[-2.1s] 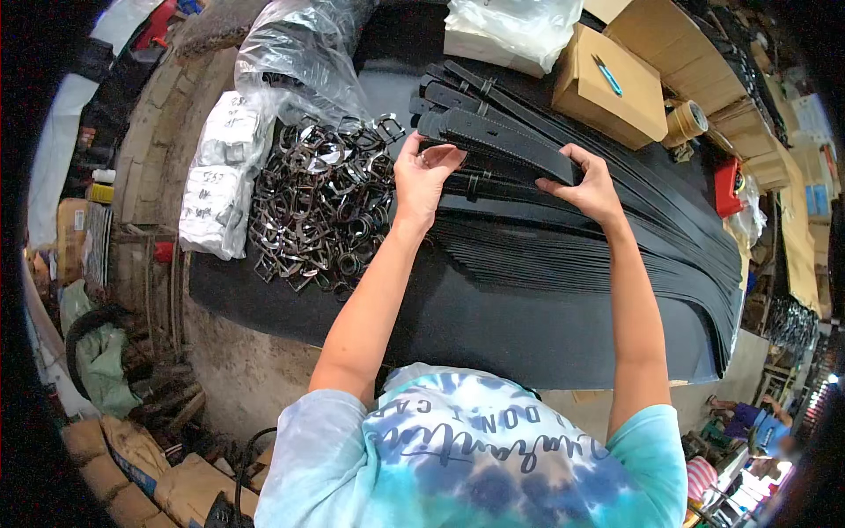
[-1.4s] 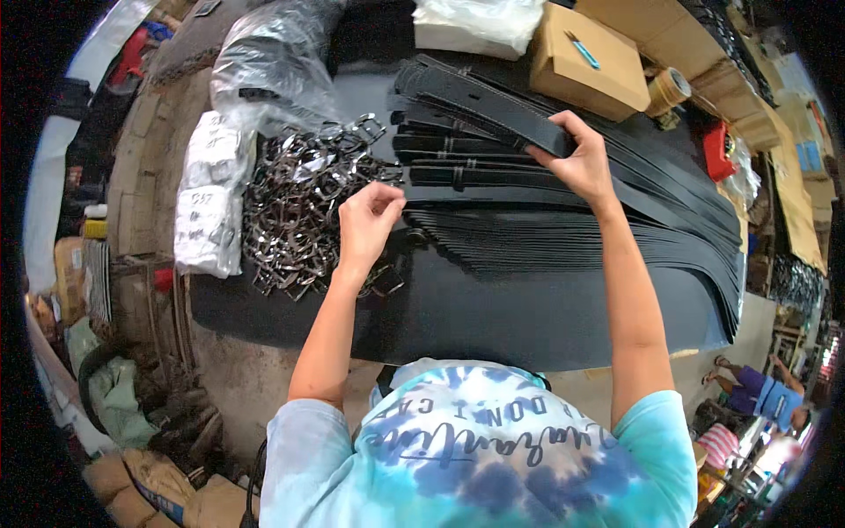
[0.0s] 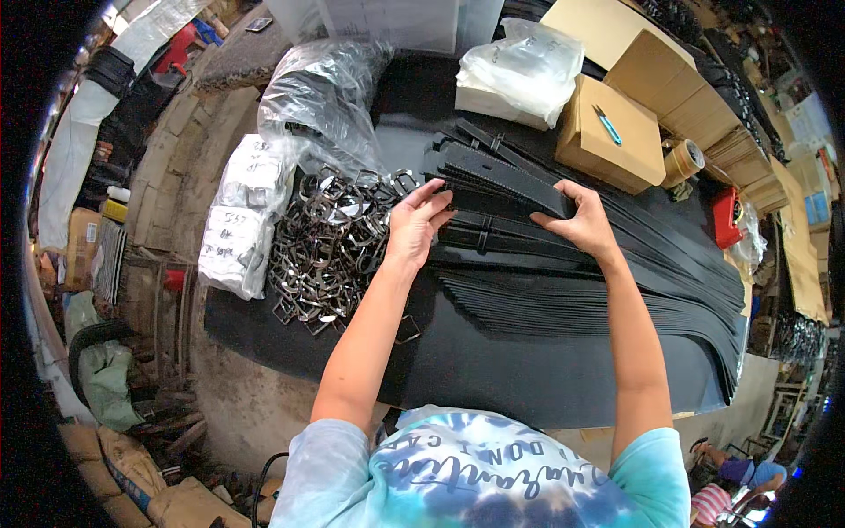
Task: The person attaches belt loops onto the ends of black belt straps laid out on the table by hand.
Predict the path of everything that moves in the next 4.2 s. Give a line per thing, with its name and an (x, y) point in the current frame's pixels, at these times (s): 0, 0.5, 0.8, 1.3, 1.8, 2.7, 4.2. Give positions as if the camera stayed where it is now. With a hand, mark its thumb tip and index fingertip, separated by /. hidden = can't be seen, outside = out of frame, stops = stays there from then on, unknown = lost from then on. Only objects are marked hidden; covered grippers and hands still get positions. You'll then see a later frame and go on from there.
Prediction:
first bundle of black belt straps: (552, 199) (546, 186) (549, 195) (560, 195) (560, 194) (565, 188) (557, 206)
black belt loop: hidden hidden hidden (422, 207) (421, 176) hidden hidden
black belt loop: hidden hidden hidden hidden hidden (400, 249) (425, 210)
left hand: (443, 196)/(441, 183) (482, 252)/(480, 242) (365, 255)/(357, 245) (400, 205)/(415, 195) (425, 185)/(415, 157) (408, 267)/(399, 244) (411, 206)/(421, 191)
right hand: (536, 217)/(552, 205) (534, 203)/(549, 190) (534, 215)/(544, 197) (546, 214)/(549, 195) (551, 213)/(558, 200) (549, 203)/(560, 187) (540, 224)/(551, 216)

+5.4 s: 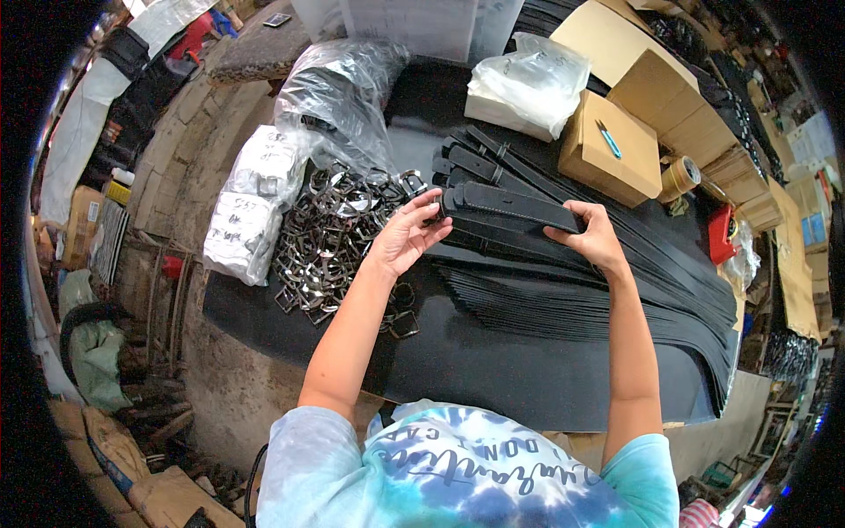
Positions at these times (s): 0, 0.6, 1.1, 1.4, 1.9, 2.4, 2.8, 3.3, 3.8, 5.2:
first bundle of black belt straps: (557, 216) (558, 216) (561, 217) (562, 215) (553, 213) (546, 205) (558, 204) (555, 217) (557, 220) (539, 210)
black belt loop: hidden hidden hidden hidden hidden (431, 247) (460, 216) (442, 209) hidden hidden
left hand: (434, 207)/(437, 191) (442, 205)/(444, 194) (447, 188)/(453, 193) (463, 191)/(457, 200) (482, 222)/(488, 226) (424, 235)/(432, 231) (441, 212)/(459, 201) (430, 182)/(445, 205) (455, 178)/(445, 206) (411, 294)/(410, 281)
right hand: (548, 231)/(554, 227) (544, 230)/(553, 224) (550, 230)/(557, 221) (551, 230)/(558, 221) (540, 226)/(547, 215) (535, 222)/(542, 200) (548, 226)/(554, 210) (545, 232)/(555, 221) (547, 235)/(556, 222) (525, 225)/(534, 208)

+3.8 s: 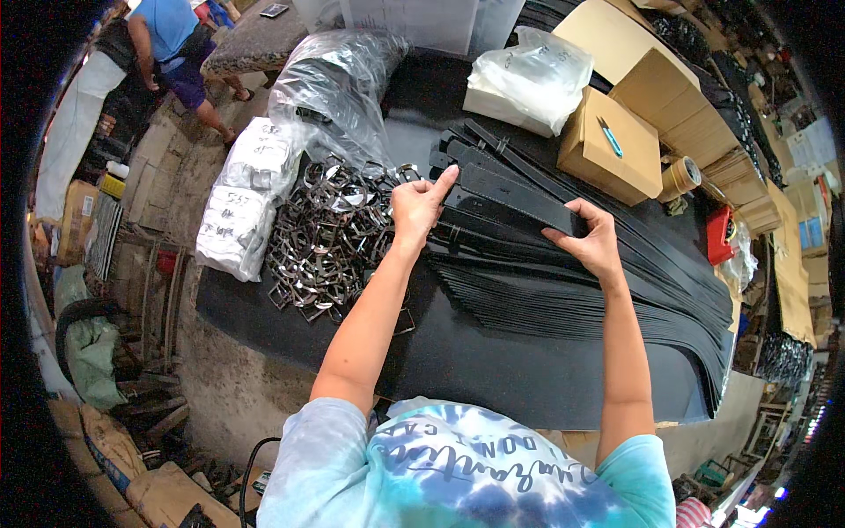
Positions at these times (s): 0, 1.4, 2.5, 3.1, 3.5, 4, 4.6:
first bundle of black belt straps: (557, 218) (540, 206) (551, 219) (552, 221) (553, 228) (553, 228) (546, 228)
black belt loop: hidden (402, 283) (430, 213) (439, 210) (445, 221) (454, 193) hidden
left hand: (453, 173)/(443, 202) (407, 290)/(406, 277) (416, 210)/(429, 200) (432, 208)/(441, 200) (445, 212)/(450, 215) (435, 206)/(442, 197) (478, 208)/(477, 217)
right hand: (546, 233)/(556, 220) (524, 223)/(533, 205) (537, 233)/(543, 221) (540, 236)/(546, 228) (543, 242)/(549, 235) (536, 243)/(544, 235) (531, 239)/(539, 229)

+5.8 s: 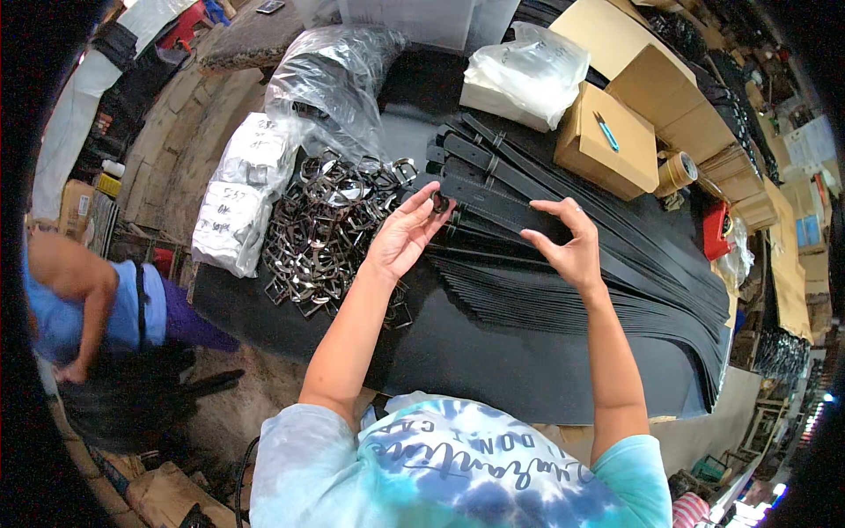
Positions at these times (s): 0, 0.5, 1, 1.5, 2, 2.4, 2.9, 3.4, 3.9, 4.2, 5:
black belt loop: (440, 202) (470, 201) (465, 181) stops
black belt loop: hidden hidden hidden hidden hidden (418, 291) (429, 284) (462, 274) (417, 278) (411, 286) (354, 263)
black belt loop: hidden hidden hidden hidden hidden (440, 263) (450, 283) (483, 275) (469, 292) (442, 290) (382, 254)
left hand: (427, 203)/(435, 185) (464, 211)/(460, 183) (406, 220)/(408, 208) (393, 299)/(391, 272) (406, 294)/(406, 264) (428, 302)/(425, 267) (433, 295)/(421, 285) (390, 269)/(407, 263) (436, 285)/(450, 274) (441, 297)/(443, 278) (375, 256)/(380, 245)
right hand: (528, 233)/(538, 204) (516, 243)/(523, 213) (491, 221)/(504, 192) (488, 303)/(485, 263) (488, 295)/(488, 264) (439, 279)/(446, 272) (438, 293)/(438, 294) (460, 292)/(460, 279) (458, 306)/(446, 293) (456, 316)/(442, 298) (493, 309)/(486, 282)

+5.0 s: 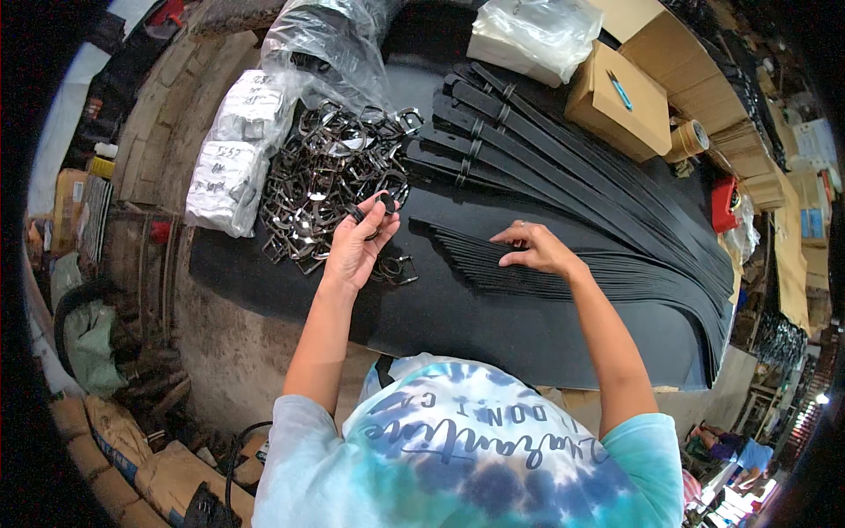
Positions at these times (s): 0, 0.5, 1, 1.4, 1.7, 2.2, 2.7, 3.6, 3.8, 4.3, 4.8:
second bundle of black belt straps: (568, 257) (568, 257) (549, 209) (553, 202) (560, 206) (560, 207) (556, 195) (560, 203) (560, 203) (559, 205) (548, 216)
black belt loop: (357, 214) (354, 207) (380, 208) (391, 202) (402, 207) (417, 220) hidden hidden hidden hidden hidden
black belt loop: (387, 203) (386, 196) (410, 202) (420, 198) (432, 197) (450, 207) (465, 212) hidden hidden hidden hidden
left hand: (380, 205)/(384, 194) (376, 197)/(382, 186) (395, 200)/(404, 191) (407, 192)/(418, 191) (431, 193)/(429, 193) (443, 198)/(438, 200) (398, 226)/(422, 231) (444, 200)/(447, 186) (449, 200)/(448, 180) (465, 205)/(452, 171) (484, 214)/(475, 205)
right hand: (503, 264)/(495, 235) (508, 255)/(502, 222) (538, 231)/(545, 201) (540, 221)/(555, 201) (547, 227)/(562, 208) (546, 227)/(562, 207) (544, 215)/(556, 196) (548, 222)/(564, 206) (546, 220)/(564, 202) (547, 230)/(560, 208) (535, 231)/(551, 214)

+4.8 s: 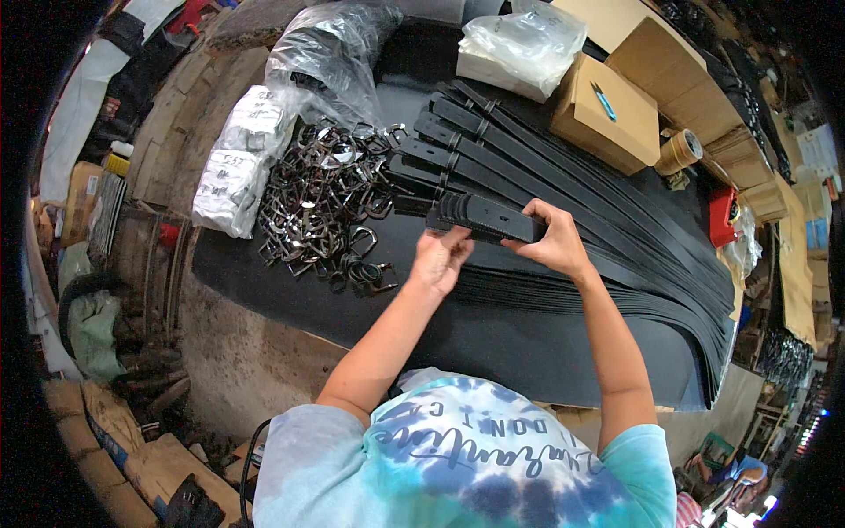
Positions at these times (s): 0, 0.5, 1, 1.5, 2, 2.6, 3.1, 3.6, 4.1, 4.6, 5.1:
second bundle of black belt straps: (527, 228) (536, 214) (537, 223) (540, 218) (536, 227) (526, 209) (535, 208) (542, 211) (544, 223) (534, 226) (527, 222)
black belt loop: hidden (456, 266) (443, 236) (450, 224) hidden hidden hidden hidden hidden hidden hidden
black belt loop: hidden hidden hidden hidden hidden hidden (335, 290) (422, 202) (446, 195) hidden hidden
left hand: (461, 225)/(455, 217) (449, 248)/(464, 247) (429, 223)/(442, 226) (437, 224)/(445, 215) (457, 226)/(458, 216) (336, 276)/(329, 271) (339, 285)/(333, 270) (406, 206)/(418, 187) (442, 197)/(453, 186) (477, 229)/(477, 225) (354, 262)/(344, 264)
right hand: (509, 241)/(526, 224) (516, 234)/(524, 216) (519, 242)/(531, 224) (521, 235)/(537, 221) (521, 249)/(533, 231) (514, 229)/(524, 212) (520, 231)/(525, 209) (523, 228)/(529, 208) (522, 235)/(535, 215) (516, 239)/(527, 217) (510, 238)/(521, 218)

